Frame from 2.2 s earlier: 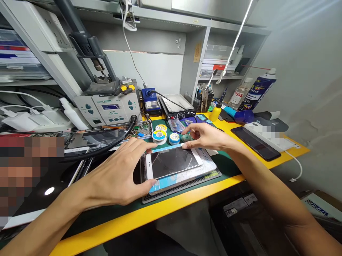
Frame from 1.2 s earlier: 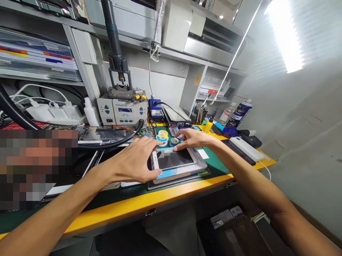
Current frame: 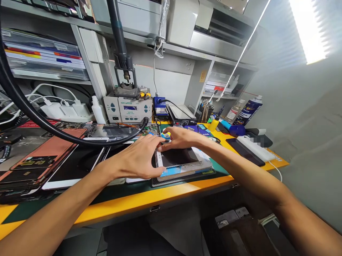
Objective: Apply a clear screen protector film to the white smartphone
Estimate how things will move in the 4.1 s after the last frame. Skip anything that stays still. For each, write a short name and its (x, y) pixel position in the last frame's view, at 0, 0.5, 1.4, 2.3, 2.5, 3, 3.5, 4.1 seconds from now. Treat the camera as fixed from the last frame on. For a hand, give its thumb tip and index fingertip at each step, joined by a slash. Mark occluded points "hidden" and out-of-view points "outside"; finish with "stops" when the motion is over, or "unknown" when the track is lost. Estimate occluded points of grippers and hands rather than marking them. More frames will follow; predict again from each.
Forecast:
left hand: (163, 168)/(165, 143) (164, 168)/(164, 143) (167, 171)/(172, 146) (169, 164)/(171, 143) (168, 165)/(170, 143) stops
right hand: (158, 152)/(162, 134) (156, 152)/(161, 138) (185, 141)/(183, 141) (181, 149)/(179, 138) (180, 151)/(178, 137) (172, 155)/(170, 137) (161, 154)/(165, 140) (155, 155)/(160, 144)

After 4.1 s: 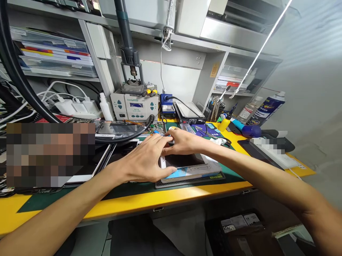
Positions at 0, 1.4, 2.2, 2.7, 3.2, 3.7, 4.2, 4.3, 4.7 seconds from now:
right hand: (159, 155)/(166, 143) (184, 156)/(185, 135) (195, 151)/(196, 134) (199, 153)/(199, 134) (191, 156)/(192, 133) (172, 161)/(176, 136) (160, 163)/(169, 144) (161, 165)/(169, 144) (171, 165)/(173, 134)

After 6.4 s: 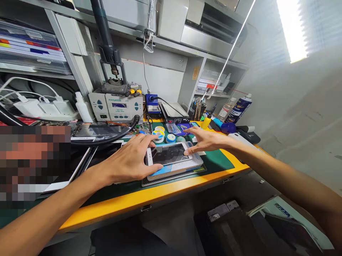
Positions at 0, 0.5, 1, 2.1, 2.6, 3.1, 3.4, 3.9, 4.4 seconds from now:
right hand: (185, 155)/(182, 131) (170, 160)/(169, 133) (153, 164)/(155, 139) (172, 162)/(172, 134) (184, 157)/(183, 133) (188, 157)/(187, 136) (188, 157)/(180, 143) (185, 152)/(181, 144) (181, 142)/(182, 146)

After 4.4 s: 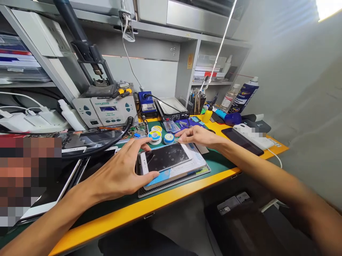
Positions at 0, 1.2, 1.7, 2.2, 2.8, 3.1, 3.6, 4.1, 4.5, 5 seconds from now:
white smartphone: (166, 158) (169, 157) (171, 151) (166, 148) (166, 148) (166, 151) (180, 120) (187, 114) (184, 116) (173, 122)
left hand: (156, 171)/(152, 140) (155, 169)/(157, 137) (156, 167)/(154, 133) (155, 143)/(143, 145) (145, 138)/(144, 153) (150, 140)/(142, 155) (156, 165)/(153, 135) (157, 181)/(159, 145) (155, 189)/(158, 146) (151, 139)/(144, 131)
right hand: (178, 142)/(182, 146) (181, 150)/(185, 148) (182, 142)/(188, 144) (180, 141)/(182, 143) (181, 141)/(184, 141) (179, 144)/(183, 144) (195, 120)/(197, 123) (202, 114)/(204, 118) (200, 115)/(201, 119) (193, 121)/(193, 124)

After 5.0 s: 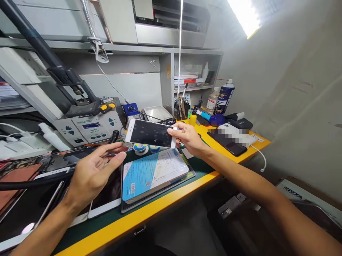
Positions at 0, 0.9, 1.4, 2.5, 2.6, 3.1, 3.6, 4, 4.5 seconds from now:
white smartphone: (152, 134) (131, 141) (118, 137) (135, 148) (137, 150) (140, 153) (139, 154) (134, 150) (142, 157)
small white cleaning wipe: hidden hidden hidden (142, 159) (143, 148) (145, 139) (148, 138) (143, 159) (153, 128)
left hand: (129, 154)/(125, 145) (115, 120)/(122, 133) (124, 132)/(133, 131) (140, 137)/(141, 145) (143, 138)/(146, 146) (143, 139)/(148, 148) (145, 141)/(147, 150) (138, 137)/(136, 151) (147, 143)/(147, 156)
right hand: (168, 131)/(173, 132) (139, 157)/(153, 152) (151, 132)/(162, 142) (142, 157)/(149, 155) (144, 145)/(153, 143) (147, 139)/(159, 142) (149, 140)/(160, 142) (145, 161)/(157, 159) (153, 129)/(163, 134)

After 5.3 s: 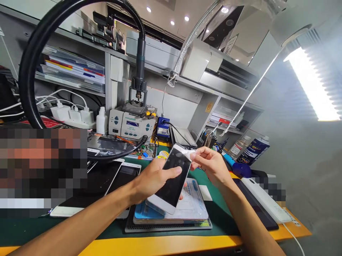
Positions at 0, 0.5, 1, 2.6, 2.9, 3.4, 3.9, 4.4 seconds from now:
white smartphone: (172, 178) (172, 190) (173, 199) (166, 171) (164, 166) (160, 159) (155, 155) (154, 153)
small white cleaning wipe: (189, 154) (187, 161) (183, 150) (158, 167) (148, 183) (143, 185) (157, 179) (154, 181)
left hand: (187, 167)/(185, 173) (191, 181)/(184, 186) (190, 189)/(186, 189) (164, 146)/(182, 158) (164, 144)/(181, 155) (154, 140)/(172, 146) (147, 136)/(164, 143) (145, 135)/(164, 141)
right hand: (190, 156)/(194, 157) (190, 159)/(193, 158) (189, 150)/(193, 151) (157, 173)/(154, 178) (150, 189)/(146, 192) (152, 191)/(147, 186) (162, 184)/(157, 182) (162, 183)/(157, 180)

